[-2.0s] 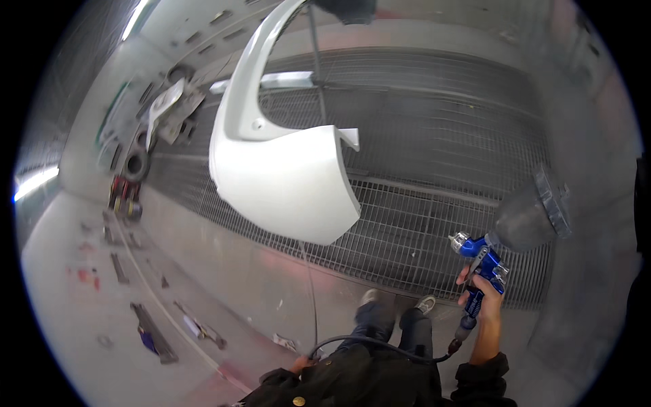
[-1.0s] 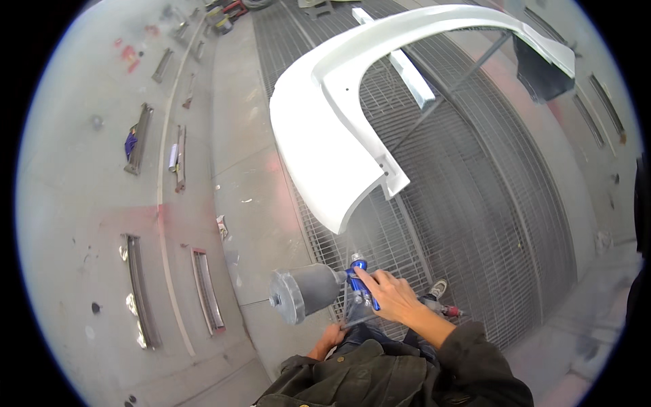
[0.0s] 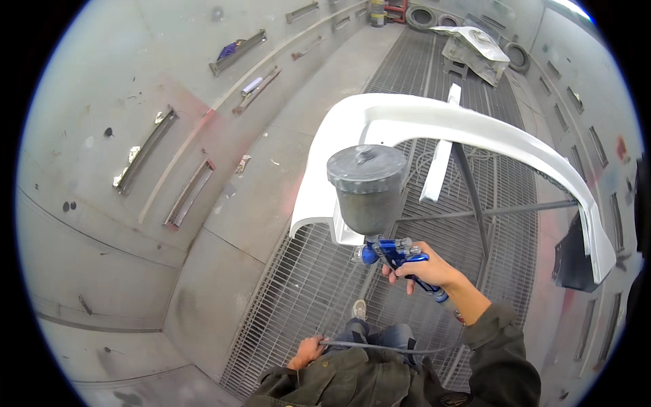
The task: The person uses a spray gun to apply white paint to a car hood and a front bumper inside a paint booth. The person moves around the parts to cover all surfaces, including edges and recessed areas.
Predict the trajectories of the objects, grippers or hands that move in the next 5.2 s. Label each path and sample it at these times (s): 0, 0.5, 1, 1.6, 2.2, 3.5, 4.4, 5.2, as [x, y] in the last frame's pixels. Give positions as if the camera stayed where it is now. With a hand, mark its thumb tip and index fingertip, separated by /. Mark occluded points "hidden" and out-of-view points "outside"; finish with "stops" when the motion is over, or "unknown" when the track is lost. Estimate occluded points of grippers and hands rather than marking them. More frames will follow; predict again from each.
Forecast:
blue spray gun with grey paint cup: [389, 250] [413, 134] [398, 174] [383, 168] [484, 134] [611, 225] [616, 289] [609, 261]
long grey air hose: [376, 347] [409, 306] [414, 313] [396, 319] [407, 298] [531, 280] [532, 281] [523, 276]
left hand: [326, 344]/[323, 341] [359, 349]/[352, 352] [368, 343]/[359, 346] [340, 346]/[336, 347] [334, 325]/[326, 325] [446, 277]/[438, 275] [465, 251]/[453, 248] [458, 250]/[447, 248]
right hand: [399, 272]/[387, 262] [420, 149]/[416, 148] [418, 194]/[400, 167] [395, 188]/[389, 165] [483, 153]/[480, 153] [606, 230]/[605, 231] [611, 286]/[610, 290] [605, 261]/[602, 262]

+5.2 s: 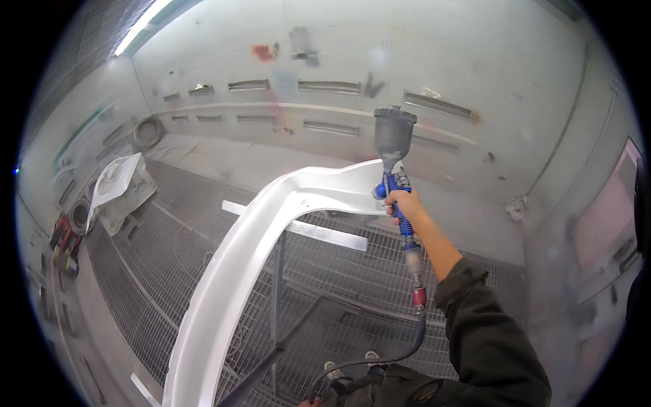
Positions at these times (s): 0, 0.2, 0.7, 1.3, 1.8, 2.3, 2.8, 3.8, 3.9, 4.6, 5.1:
blue spray gun with grey paint cup: [393, 185] [443, 192] [423, 229] [356, 290] [405, 372] outside hidden hidden hidden hidden hidden
long grey air hose: [366, 361] [386, 364] [377, 368] [413, 403] [486, 387] outside hidden hidden hidden hidden hidden
left hand: [318, 397]/[315, 400] [327, 392]/[321, 396] [333, 403]/outside outside [482, 390]/[476, 392] outside outside unknown
right hand: [390, 197]/[388, 201] [441, 204]/[439, 203] [430, 249]/[417, 237] [376, 295]/[365, 299] [435, 356]/[414, 364] outside unknown

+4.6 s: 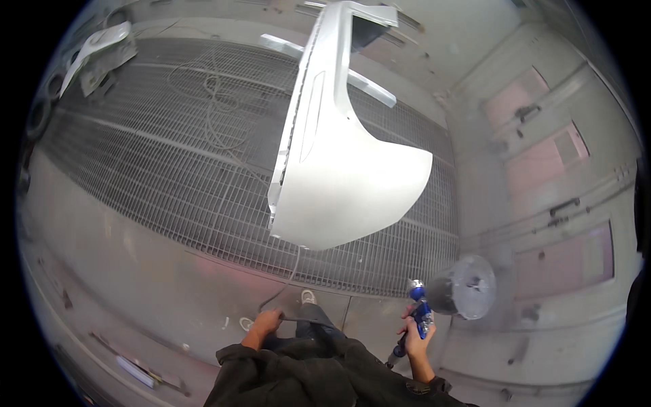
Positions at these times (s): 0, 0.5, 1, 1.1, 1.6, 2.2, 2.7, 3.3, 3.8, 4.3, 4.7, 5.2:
blue spray gun with grey paint cup: [421, 305] [422, 330] [387, 274] [383, 269] [170, 162] [61, 109] hidden hidden hidden hidden hidden hidden
long grey air hose: [313, 322] [285, 323] [255, 307] [239, 309] [120, 271] [70, 219] [40, 175] [32, 149] hidden hidden hidden hidden
left hand: [281, 321]/[282, 317] [245, 321]/[246, 316] [214, 315]/[212, 311] [209, 318]/[207, 314] [126, 292]/[125, 293] [105, 301]/[109, 309] [57, 236]/[58, 242] [40, 199]/[41, 208] [29, 177]/[29, 184] [29, 161]/[29, 165] unknown
right hand: [410, 318]/[410, 309] [407, 338]/[410, 329] [377, 288]/[379, 271] [371, 284]/[375, 263] [159, 180]/[169, 167] [57, 119]/[61, 115] unknown

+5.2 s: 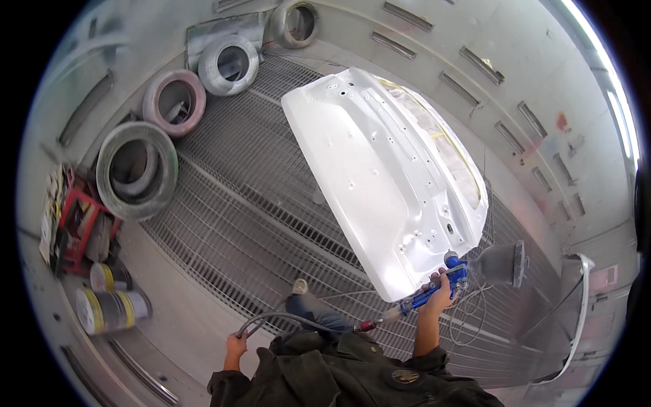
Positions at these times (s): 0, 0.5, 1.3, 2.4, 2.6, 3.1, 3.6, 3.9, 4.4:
blue spray gun with grey paint cup: [456, 270] [404, 214] [325, 214] [303, 320] [318, 345] [320, 329] [328, 344] [326, 335] [325, 337]
long grey air hose: [290, 316] [238, 255] [211, 161] [251, 250] [269, 273] [265, 278] [267, 279] [270, 281] [259, 273]
left hand: [246, 333]/[244, 340] [211, 267]/[208, 270] [189, 162]/[186, 164] [218, 205]/[220, 198] [229, 229]/[230, 223] [227, 231]/[226, 224] [227, 229]/[225, 222] [231, 238]/[230, 230] [223, 246]/[224, 240]
right hand: [443, 274]/[446, 270] [389, 219]/[394, 217] [314, 207]/[323, 211] [298, 312]/[300, 314] [314, 336]/[312, 336] [323, 325]/[317, 326] [330, 340]/[320, 335] [326, 332]/[322, 333] [314, 327]/[316, 326]

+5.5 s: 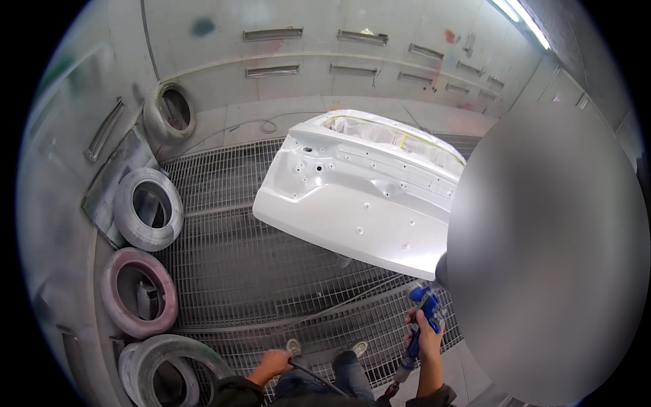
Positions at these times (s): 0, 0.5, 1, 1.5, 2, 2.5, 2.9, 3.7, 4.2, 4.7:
blue spray gun with grey paint cup: [428, 302] [402, 312] [455, 347] [461, 350] [438, 343] [428, 341] [439, 347] [448, 364] [446, 361] [420, 332]
long grey air hose: [325, 382] [321, 386] [311, 381] [310, 379] [291, 374] [294, 375] [296, 373] [314, 381] [313, 379] [284, 371]
left hand: [291, 369]/[288, 363] [298, 374]/[296, 372] [287, 364]/[291, 363] [286, 364]/[290, 362] [283, 368]/[284, 362] [285, 370]/[283, 363] [285, 370]/[284, 364] [282, 370]/[282, 365] [281, 368]/[281, 363] [267, 365]/[267, 359]
right hand: [417, 311]/[412, 311] [398, 327]/[391, 326] [444, 354]/[437, 353] [451, 358]/[446, 355] [430, 352]/[424, 350] [421, 350]/[417, 349] [431, 357]/[425, 355] [439, 369]/[433, 367] [437, 366]/[432, 364] [412, 342]/[407, 340]

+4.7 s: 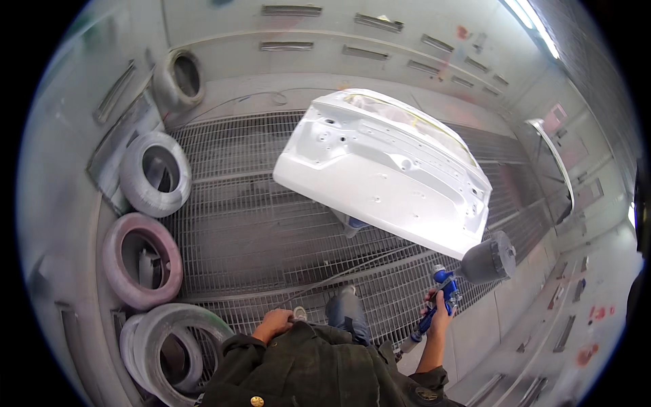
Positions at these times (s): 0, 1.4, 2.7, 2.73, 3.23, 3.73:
blue spray gun with grey paint cup: [447, 284] [339, 116] [243, 129] [240, 129] [224, 155] [231, 183]
long grey air hose: [315, 327] [228, 179] [236, 93] [237, 92] [250, 133] [244, 157]
left hand: [290, 324]/[290, 319] [207, 203]/[205, 202] [235, 99]/[238, 100] [237, 98]/[240, 99] [262, 135]/[265, 137] [263, 174]/[265, 177]
right hand: [440, 292]/[435, 291] [331, 123]/[331, 125] [243, 126]/[247, 131] [238, 126]/[242, 130] [227, 149]/[230, 157] [230, 175]/[236, 190]

